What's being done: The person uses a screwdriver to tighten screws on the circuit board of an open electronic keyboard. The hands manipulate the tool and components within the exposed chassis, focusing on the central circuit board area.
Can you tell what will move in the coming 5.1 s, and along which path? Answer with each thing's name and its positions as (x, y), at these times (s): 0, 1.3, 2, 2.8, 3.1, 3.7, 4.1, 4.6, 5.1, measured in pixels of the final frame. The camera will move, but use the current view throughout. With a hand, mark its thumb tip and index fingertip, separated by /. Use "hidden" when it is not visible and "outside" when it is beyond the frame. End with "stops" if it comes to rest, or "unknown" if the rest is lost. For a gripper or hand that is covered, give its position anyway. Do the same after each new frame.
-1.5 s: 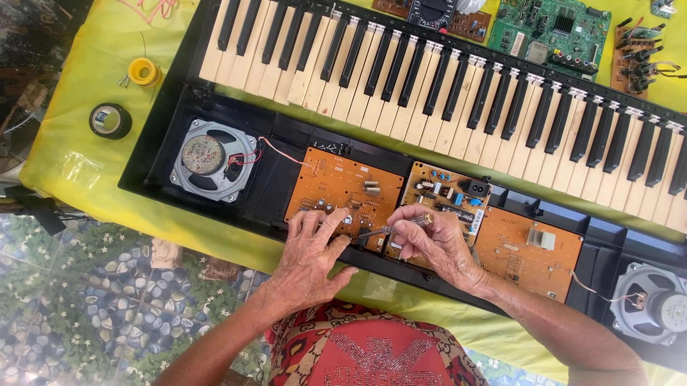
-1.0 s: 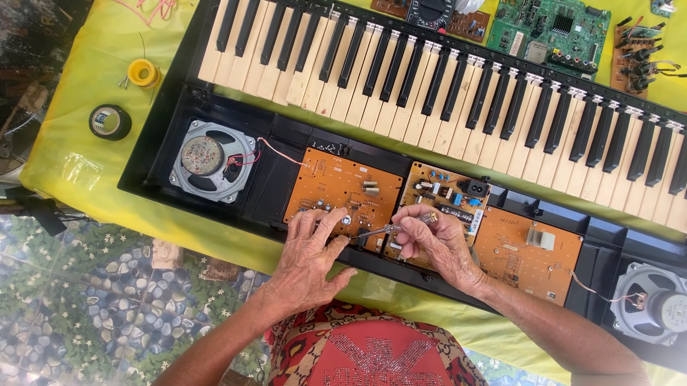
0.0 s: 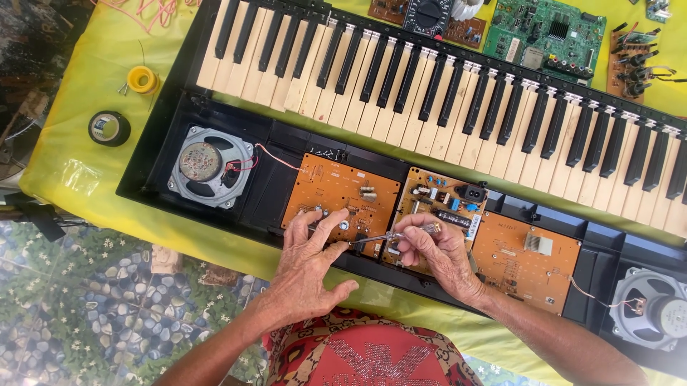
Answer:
small screwdriver with brass-capped handle: (397, 235) (386, 229) (390, 227) (379, 241) (380, 240) (381, 238) (380, 240) (384, 238) (389, 238)
left hand: (355, 286)/(344, 252) (353, 276)/(343, 250) (353, 275)/(341, 254) (350, 276)/(337, 253) (348, 272)/(337, 249) (348, 272)/(340, 248) (347, 272)/(339, 247) (350, 273)/(338, 252) (356, 275)/(342, 250)
right hand: (409, 231)/(399, 230) (384, 227)/(378, 226) (394, 222)/(385, 224) (365, 246)/(367, 241) (368, 243)/(366, 237) (368, 242)/(366, 236) (367, 245)/(366, 237) (380, 240)/(373, 234) (388, 239)/(382, 234)

